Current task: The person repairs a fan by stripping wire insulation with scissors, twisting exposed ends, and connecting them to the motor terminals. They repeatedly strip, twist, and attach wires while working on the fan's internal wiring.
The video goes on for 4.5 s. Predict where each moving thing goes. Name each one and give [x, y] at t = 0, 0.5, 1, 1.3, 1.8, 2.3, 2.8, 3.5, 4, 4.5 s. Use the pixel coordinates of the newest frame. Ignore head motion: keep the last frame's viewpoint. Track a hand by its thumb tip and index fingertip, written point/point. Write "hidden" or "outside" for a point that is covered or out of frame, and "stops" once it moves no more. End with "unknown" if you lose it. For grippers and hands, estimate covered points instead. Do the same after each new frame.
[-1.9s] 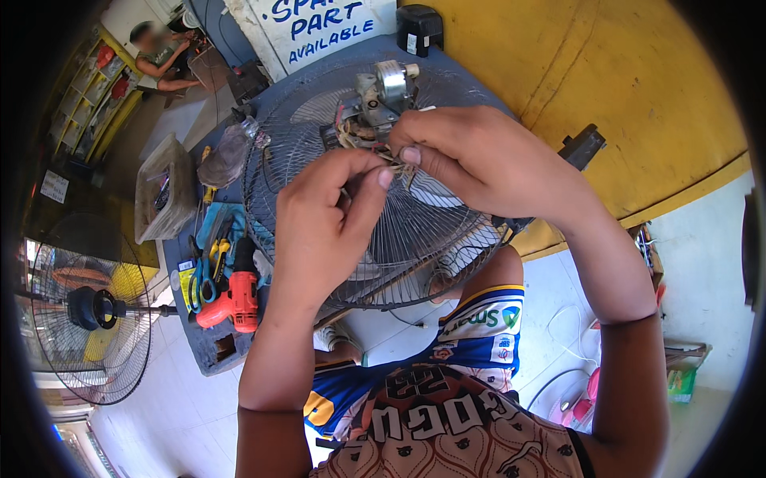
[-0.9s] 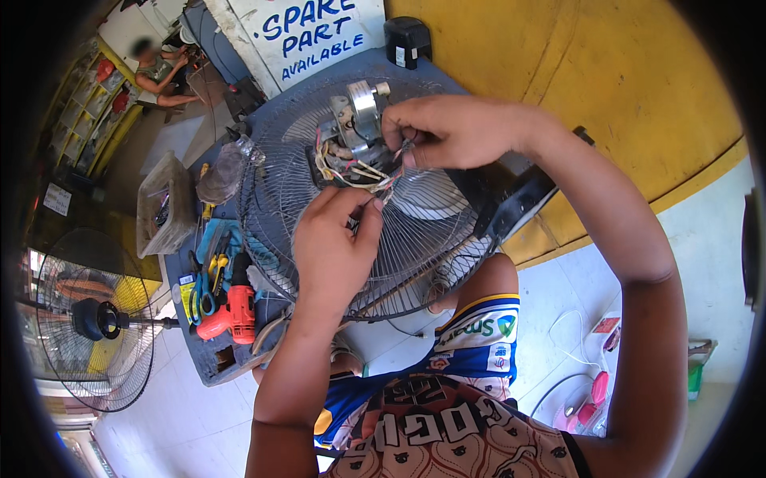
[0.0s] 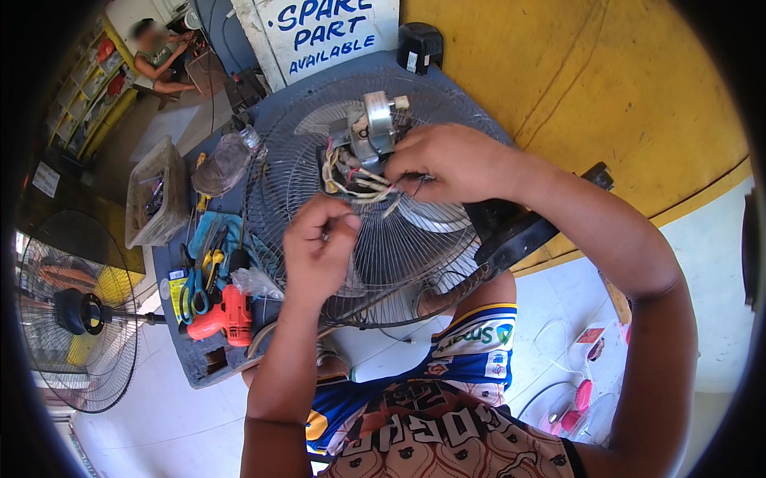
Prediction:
bundle of cream-sleeved motor wires: [365, 184] [382, 171] [417, 179] [412, 177] [405, 190] [405, 191] [409, 191] [397, 198] [404, 197] [405, 195]
left hand: [353, 217]/[346, 220] [283, 220]/[276, 206] [408, 189]/[405, 180] [399, 183]/[394, 173] [389, 195]/[388, 187] [398, 194]/[404, 180] [397, 193]/[393, 184] [388, 190]/[383, 195] [387, 199]/[392, 182] [391, 193]/[390, 178]
right hand: [411, 191]/[398, 179] [425, 183]/[411, 171] [432, 186]/[422, 173] [438, 183]/[425, 162] [423, 176]/[414, 163] [418, 193]/[407, 183] [421, 194]/[410, 181] [410, 189]/[404, 180] stops

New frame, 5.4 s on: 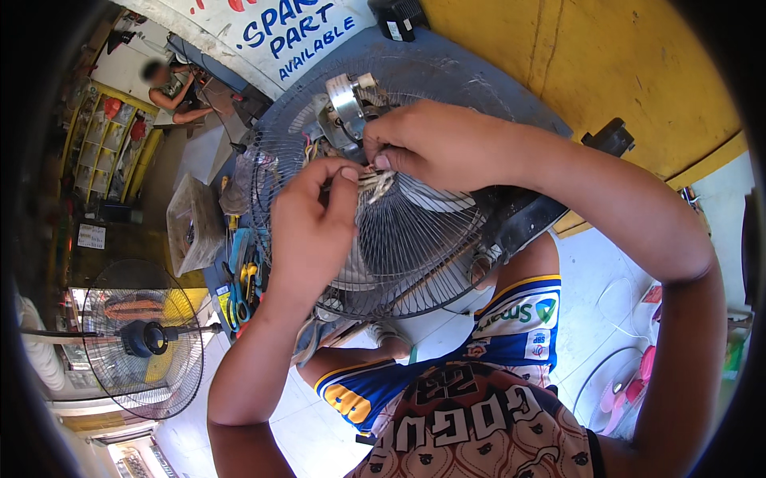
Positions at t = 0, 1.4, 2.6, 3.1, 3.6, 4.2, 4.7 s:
left hand: [354, 179]/[353, 171] [361, 176]/[361, 170] [350, 181]/[353, 163] [353, 177]/[352, 169] [353, 176]/[352, 161] [350, 180]/[348, 171] [370, 168]/[359, 165]
right hand: [381, 166]/[379, 158] [379, 164]/[380, 154] [381, 163]/[380, 158] [380, 161]/[379, 155] [380, 164]/[377, 157] [380, 167]/[379, 159] [391, 162]/[391, 148]

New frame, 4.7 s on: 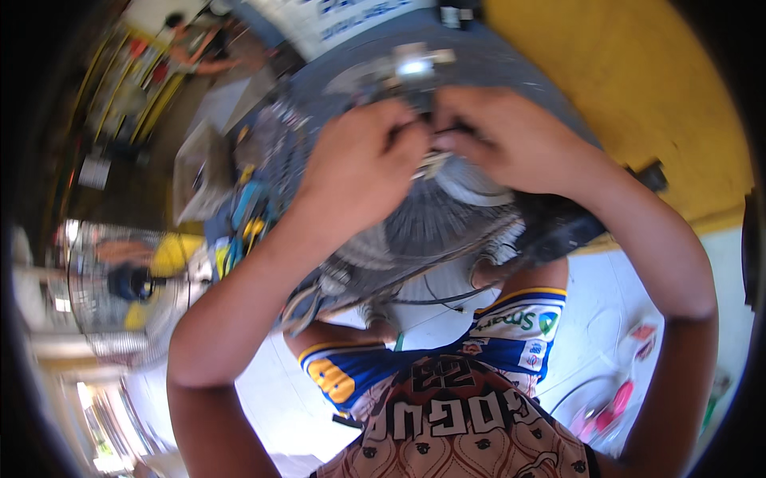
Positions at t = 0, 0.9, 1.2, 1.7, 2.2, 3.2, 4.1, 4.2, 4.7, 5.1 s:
blue-handled scissors: [233, 251] [236, 245] [199, 246] [398, 174] [407, 172] [246, 225] [247, 235] stops
bundle of cream-sleeved motor wires: [429, 163] [404, 153] [406, 149] [420, 155] [421, 155] [400, 149] [413, 157] [421, 158] [409, 145] [412, 153]
left hand: [419, 142]/[406, 137] [234, 266]/[226, 243] [225, 279]/[196, 239] [362, 246]/[396, 149] [366, 237]/[393, 159] [249, 240]/[244, 236] [449, 197]/[431, 187] [465, 216]/[458, 195] [409, 187]/[387, 166] [414, 184]/[407, 182]
right hand: [443, 141]/[445, 127] [441, 139]/[437, 129] [441, 133]/[438, 128] [445, 131]/[434, 122] [449, 128]/[438, 123] [480, 147]/[451, 140] [492, 125]/[479, 113] [496, 133]/[483, 121] [477, 112]/[468, 110] [477, 133]/[466, 109]

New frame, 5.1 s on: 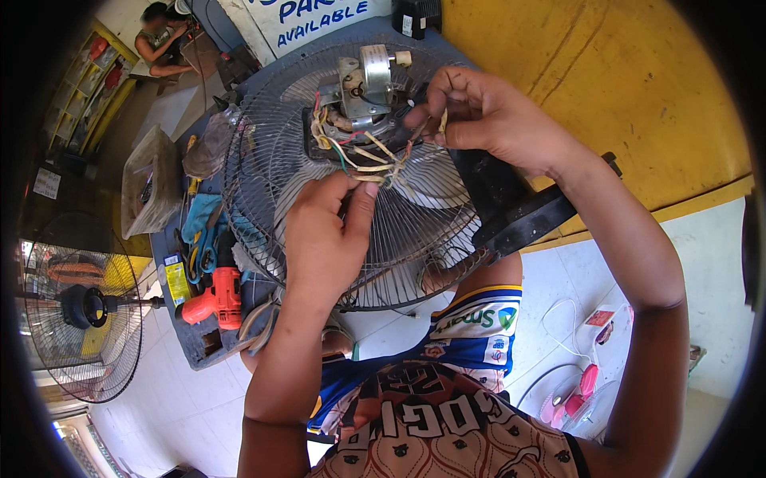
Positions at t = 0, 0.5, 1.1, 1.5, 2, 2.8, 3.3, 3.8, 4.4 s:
bundle of cream-sleeved motor wires: [371, 158] [363, 158] [374, 126] [369, 132] [368, 140] [365, 138] [394, 135] [371, 130] [371, 134]
green and white lead wire: hidden hidden [373, 150] [367, 156] [365, 166] [363, 169] [389, 164] [358, 183] [368, 182]
small cream insulation sleeve: hidden hidden hidden hidden hidden hidden [389, 140] [281, 149] hidden
left hand: [372, 189]/[364, 187] [368, 191]/[368, 175] [353, 150]/[356, 144] [342, 173]/[339, 156] [337, 177]/[326, 171] [332, 213]/[311, 203] [378, 153]/[377, 135] [253, 169]/[252, 164] [386, 193]/[366, 183]
right hand: [437, 138]/[427, 114] [410, 174]/[389, 144] [412, 124]/[414, 104] [407, 133]/[405, 107] [404, 140]/[402, 115] [405, 147]/[402, 117] stops

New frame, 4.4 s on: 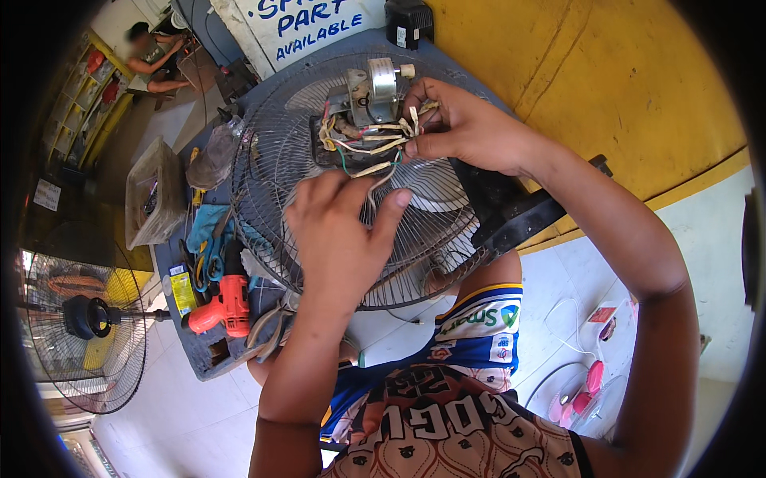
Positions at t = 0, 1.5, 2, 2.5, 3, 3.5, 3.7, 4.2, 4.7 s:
bundle of cream-sleeved motor wires: [373, 141] [380, 138] [376, 145] [372, 144] [372, 147] [357, 137] stops
green and white lead wire: [373, 185] [309, 225] [329, 223] stops
thin black wire: hidden hidden hidden [407, 178] [416, 161] [458, 107] [440, 123] [464, 124] [452, 115]
left hand: [391, 195]/[372, 186] [261, 277]/[264, 286] [394, 199]/[386, 180] [404, 193]/[396, 199] [407, 212]/[401, 205] [349, 302]/[343, 292] [291, 314]/[285, 310] [182, 318]/[180, 313] [213, 263]/[209, 255]
right hand: [407, 151]/[402, 119] [414, 150]/[407, 118] [414, 160]/[411, 125] [409, 162]/[404, 127] [417, 165]/[396, 123] [490, 94]/[482, 78] [474, 119]/[471, 106] [483, 121]/[470, 102] [484, 115]/[481, 107]

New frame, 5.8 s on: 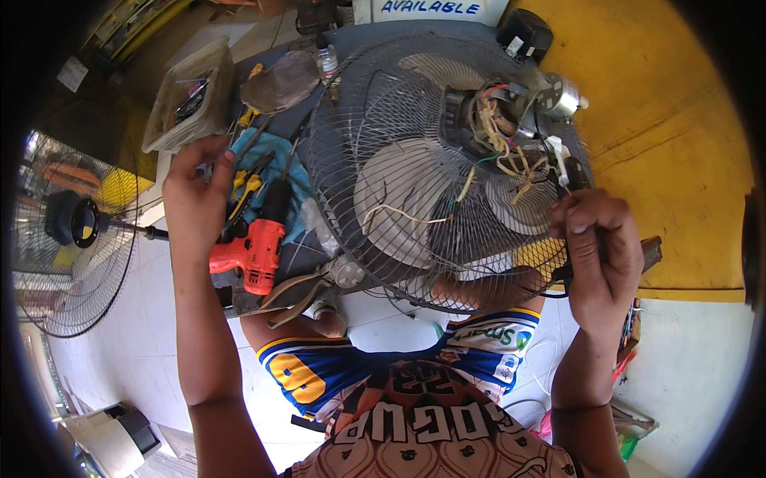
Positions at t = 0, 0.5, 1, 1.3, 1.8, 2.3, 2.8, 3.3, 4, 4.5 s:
electric fan with wire cage and exposed motor: [449, 167] [449, 167] [443, 177] [457, 156] [468, 139] [456, 142] stops
left hand: [219, 158]/[214, 142] [210, 209]/[209, 198] [423, 329]/[422, 319] [442, 296]/[440, 286] [256, 197]/[264, 184] [176, 173]/[180, 177] [215, 191]/[218, 190] [305, 227]/[313, 209] [299, 208]/[294, 205] [293, 224]/[288, 216]
right hand: [575, 218]/[573, 214] [537, 216]/[530, 196] [522, 249]/[515, 234] [523, 208]/[520, 193] [538, 190]/[533, 171] [512, 241]/[533, 200] [387, 350]/[391, 344] [390, 331]/[393, 324] [415, 348]/[400, 325] [513, 183]/[515, 169]

